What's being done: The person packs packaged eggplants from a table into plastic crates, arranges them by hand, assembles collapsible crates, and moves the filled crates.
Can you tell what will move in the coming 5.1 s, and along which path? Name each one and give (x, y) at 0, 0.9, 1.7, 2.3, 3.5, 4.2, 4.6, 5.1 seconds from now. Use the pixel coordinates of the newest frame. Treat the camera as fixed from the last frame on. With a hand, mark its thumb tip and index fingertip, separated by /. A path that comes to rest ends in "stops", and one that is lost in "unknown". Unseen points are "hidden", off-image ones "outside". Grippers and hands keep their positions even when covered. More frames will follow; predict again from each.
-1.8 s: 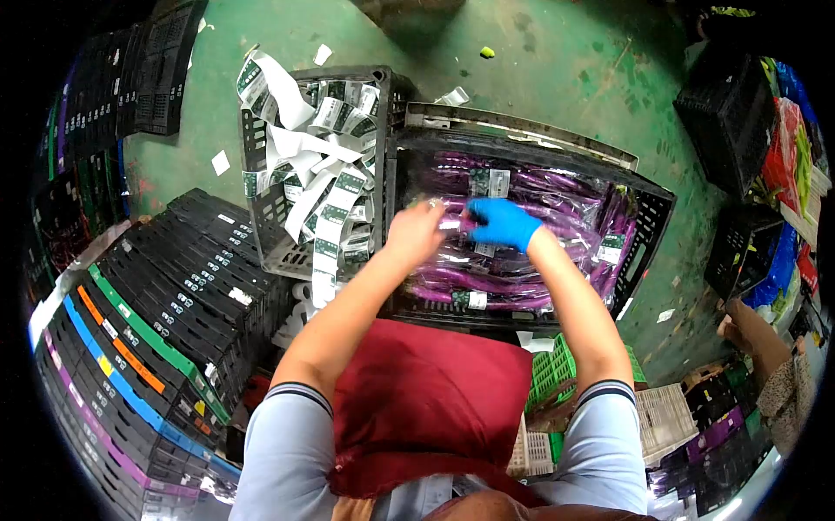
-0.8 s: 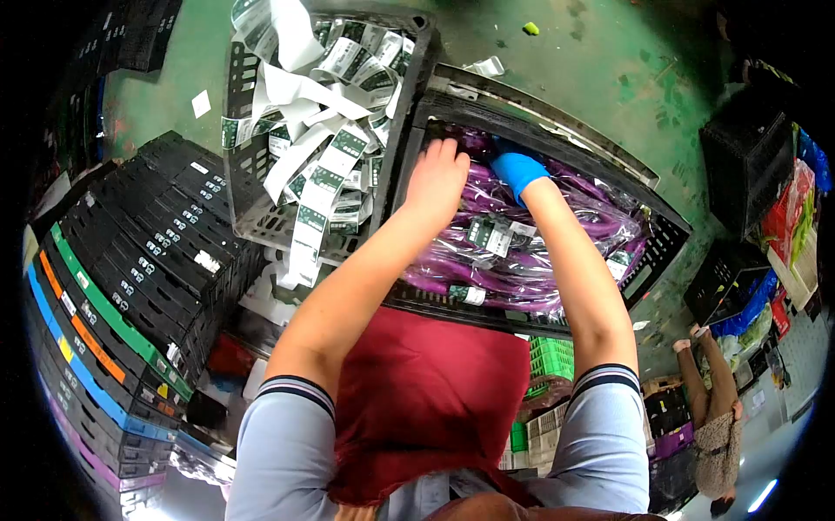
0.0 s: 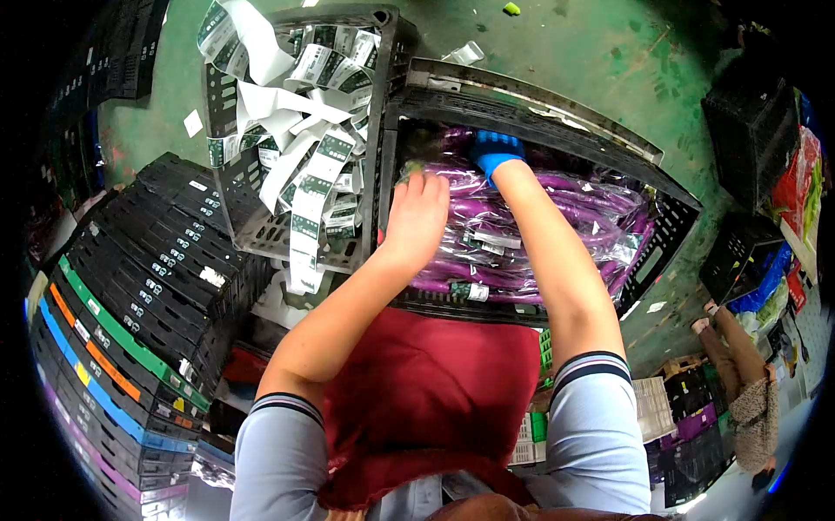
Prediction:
left hand: (434, 216)/(440, 178) (441, 192)/(461, 156) (462, 353)/(458, 361) (576, 514)/(579, 506) (484, 518)/(483, 520) outside stops
right hand: (469, 131)/(475, 115) (528, 257)/(551, 225) outside outside outside (474, 510)/(473, 506) (467, 498)/(467, 494) (478, 499)/(478, 494)

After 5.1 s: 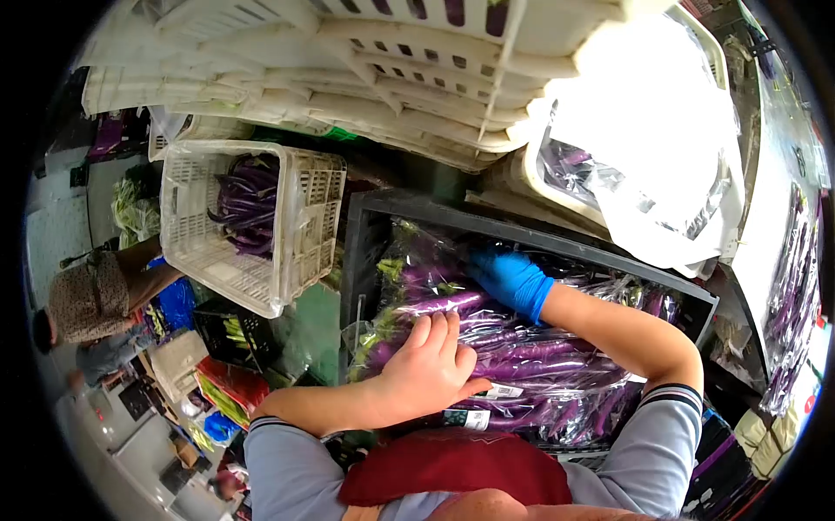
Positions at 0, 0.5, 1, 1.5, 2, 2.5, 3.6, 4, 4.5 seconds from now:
bagged purple eggplants: (476, 414) (476, 414) (476, 414) (476, 414) (476, 414) (476, 414) (461, 407) (483, 398) (488, 371)
left hand: (482, 385)/(452, 353) (485, 381)/(450, 349) (482, 378)/(451, 347) (484, 386)/(453, 355) (485, 380)/(451, 350) (483, 381)/(450, 349) (386, 420)/(367, 415) (384, 391)/(386, 397) (401, 413)/(407, 400)
right hand: (473, 274)/(471, 262) (474, 283)/(476, 279) (477, 262)/(476, 229) (472, 303)/(470, 291) (459, 301)/(473, 282) (464, 296)/(470, 274) (425, 467)/(415, 461) (430, 445)/(424, 433) (453, 428)/(445, 419)

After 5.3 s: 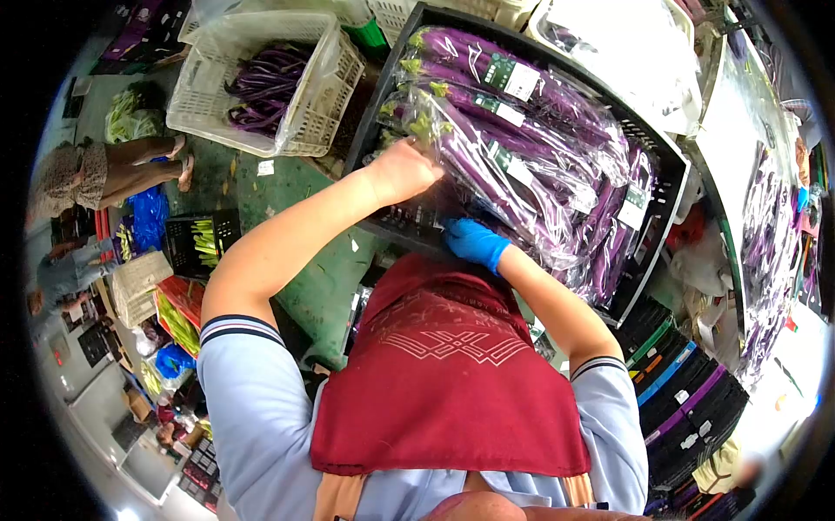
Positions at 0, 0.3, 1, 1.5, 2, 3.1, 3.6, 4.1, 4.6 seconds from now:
black plastic crate of packaged eggplants: (522, 159) (522, 159) (522, 159) (522, 159) (522, 159) (522, 159) (522, 159) (527, 168) (526, 175)
bagged purple eggplants: (502, 176) (498, 169) (497, 167) (498, 166) (495, 155) (468, 186) stops
left hand: (433, 174)/(440, 165) (405, 205)/(406, 200) (410, 188)/(418, 180) (399, 189)/(410, 172) (428, 188)/(417, 176) (422, 220)/(435, 185) (449, 193)/(459, 151) (391, 104)/(366, 93) (391, 85)/(372, 82)
right hand: (452, 233)/(438, 223) (464, 210)/(447, 195) (462, 207)/(447, 190) (471, 212)/(455, 198) (462, 217)/(462, 217) (475, 234)/(465, 206) (560, 259)/(556, 237) (650, 226)/(651, 216) (650, 225)/(647, 219)

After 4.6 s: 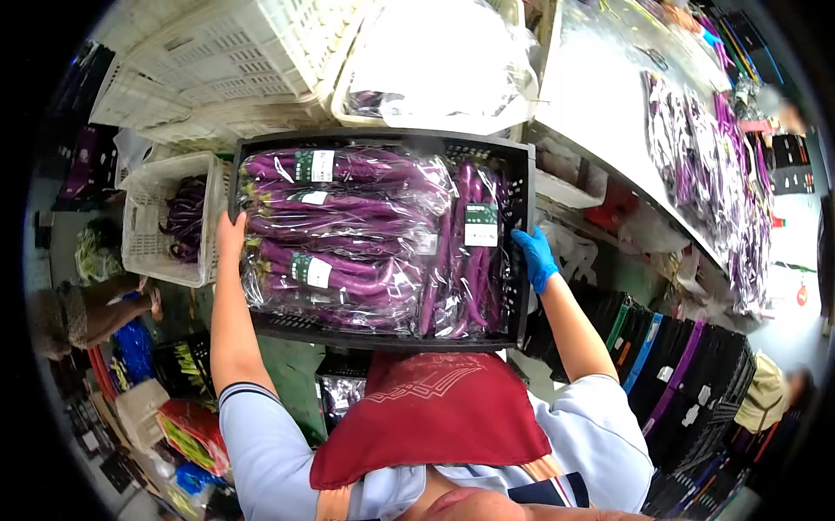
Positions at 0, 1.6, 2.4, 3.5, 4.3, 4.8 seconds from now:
black plastic crate of packaged eggplants: (382, 240) hidden (354, 420) (381, 410) (367, 410) (373, 426)

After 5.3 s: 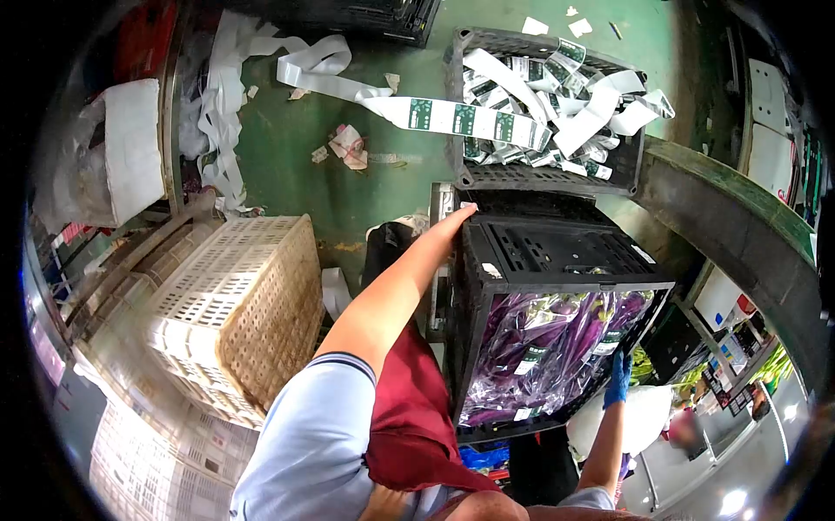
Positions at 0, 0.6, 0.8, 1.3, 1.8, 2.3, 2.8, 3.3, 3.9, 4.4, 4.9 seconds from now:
black plastic crate of packaged eggplants: (555, 332) (550, 337) (548, 326) (572, 340) (522, 342) (520, 335) (528, 332) (556, 373) (539, 336) (542, 332) (544, 324)
right hand: (621, 355)/(624, 349) (614, 350)/(619, 345) (614, 350)/(615, 348) (619, 360)/(634, 355) (522, 425)/(515, 423) (518, 423)/(515, 421) (519, 425)/(514, 425) (530, 423)/(523, 423) (521, 421)/(515, 420) stops

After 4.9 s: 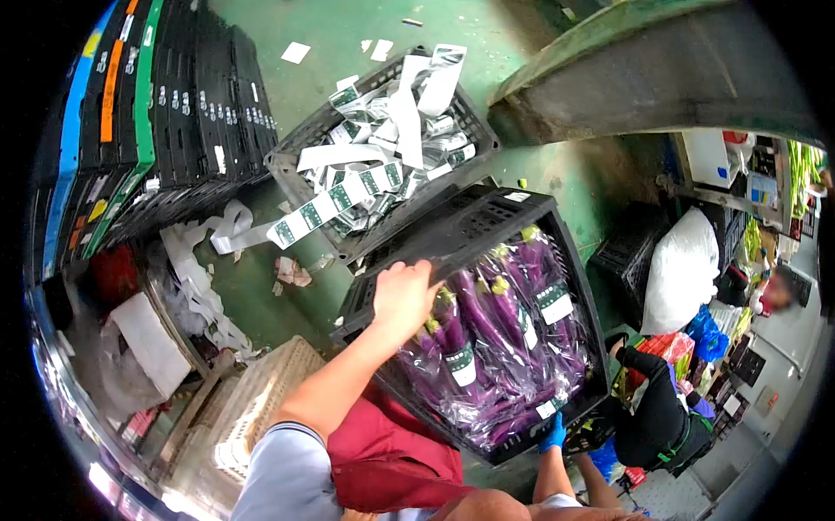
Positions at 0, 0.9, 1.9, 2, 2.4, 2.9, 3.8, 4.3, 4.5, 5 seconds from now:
black plastic crate of packaged eggplants: (483, 326) (503, 342) (503, 353) stops
left hand: (439, 287)/(422, 280) (438, 305)/(434, 299) (415, 231)/(401, 226) (426, 235)/(413, 235) (478, 429)/(474, 429) (296, 472)/(299, 471) (200, 446)/(204, 444) unknown
right hand: (559, 414)/(553, 416) (560, 416)/(546, 415) (397, 499)/(394, 492) (382, 504)/(380, 496) outside unknown

